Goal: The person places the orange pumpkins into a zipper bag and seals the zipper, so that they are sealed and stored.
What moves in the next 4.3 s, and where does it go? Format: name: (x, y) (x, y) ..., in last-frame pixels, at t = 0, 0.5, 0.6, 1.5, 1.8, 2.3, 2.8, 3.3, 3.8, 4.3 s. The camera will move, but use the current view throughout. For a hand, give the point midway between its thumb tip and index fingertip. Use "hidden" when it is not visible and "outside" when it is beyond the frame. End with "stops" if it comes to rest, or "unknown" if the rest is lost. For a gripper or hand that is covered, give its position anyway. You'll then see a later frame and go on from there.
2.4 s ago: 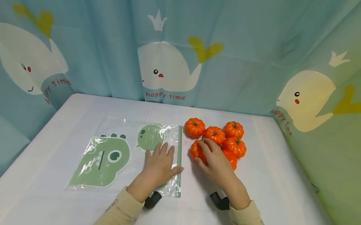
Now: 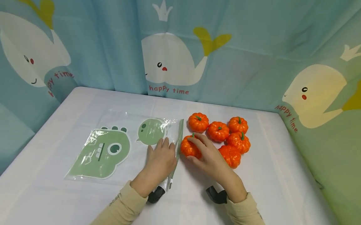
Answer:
clear zipper bag with green dinosaur print: (130, 149) (131, 145) (131, 144) (134, 138) (134, 139) (134, 137) (138, 135) (136, 135) (136, 136) (141, 134)
small orange pumpkin: (191, 147) (185, 152) (185, 150) (180, 149) (179, 149) (175, 149) (174, 146) (172, 143) (169, 140) (167, 138)
left hand: (173, 153) (171, 154) (171, 151) (174, 139) (175, 139) (174, 139) (178, 141) (176, 140) (173, 140) (177, 143)
right hand: (188, 149) (182, 154) (182, 154) (178, 154) (181, 155) (182, 160) (177, 157) (174, 159) (169, 166) (173, 158)

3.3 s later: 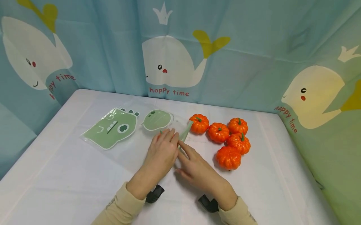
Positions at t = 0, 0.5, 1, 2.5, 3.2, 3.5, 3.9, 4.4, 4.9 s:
small orange pumpkin: (172, 143) (170, 141) (167, 138) (165, 128) stops
small orange pumpkin: (228, 157) (228, 157) (228, 157) (228, 157) (228, 157) (228, 156) (227, 155) (225, 156) (216, 153)
left hand: (177, 141) (174, 141) (178, 144) (168, 144) (165, 142) (166, 143) stops
right hand: (175, 160) (169, 167) (174, 159) (169, 157) (189, 148) (207, 148) (216, 152) (215, 157) (207, 152)

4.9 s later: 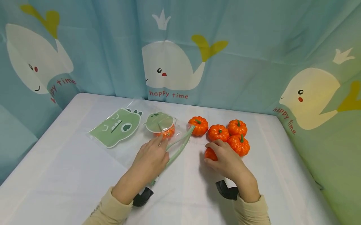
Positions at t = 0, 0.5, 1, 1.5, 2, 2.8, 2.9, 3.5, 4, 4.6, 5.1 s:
small orange pumpkin: (215, 154) (212, 155) (204, 156) (201, 156) (204, 158) (201, 153) (199, 153) (197, 153) (199, 151) (193, 150) (186, 153)
right hand: (206, 154) (202, 153) (195, 152) (195, 154) (201, 155) (197, 155) (197, 155) (193, 154) (196, 152) (190, 151) (183, 156)

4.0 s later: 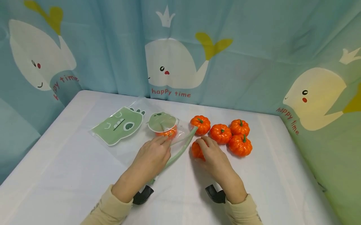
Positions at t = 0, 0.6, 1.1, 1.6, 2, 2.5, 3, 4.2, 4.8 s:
small orange pumpkin: (201, 150) (195, 149) (187, 152) (184, 154) (180, 152) (178, 153) (176, 151) (173, 145) (172, 141)
right hand: (197, 152) (192, 150) (184, 156) (183, 159) (180, 160) (174, 163) (174, 157) (174, 166) (173, 163)

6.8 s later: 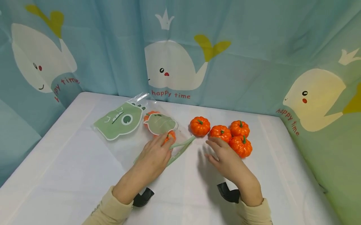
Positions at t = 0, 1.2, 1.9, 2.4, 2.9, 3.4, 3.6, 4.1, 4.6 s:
small orange pumpkin: (241, 147) (238, 145) (239, 146) (238, 144) (226, 144) (208, 147) (203, 148) (189, 154) (181, 166)
right hand: (206, 149) (237, 143) (236, 143) (235, 141) (223, 141) (204, 146) (199, 148) (186, 156) (176, 168)

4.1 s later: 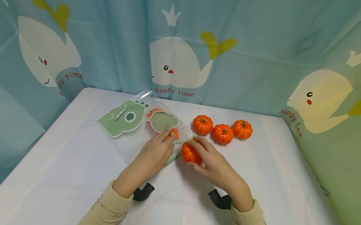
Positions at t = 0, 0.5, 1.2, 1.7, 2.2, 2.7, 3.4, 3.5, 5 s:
small orange pumpkin: (192, 153) (184, 164) (178, 155) (179, 155) (177, 147) (178, 147) (176, 140) (174, 138) (170, 134)
right hand: (188, 154) (179, 166) (172, 160) (174, 171) (173, 165) (176, 172) (172, 161) (172, 159) (180, 163)

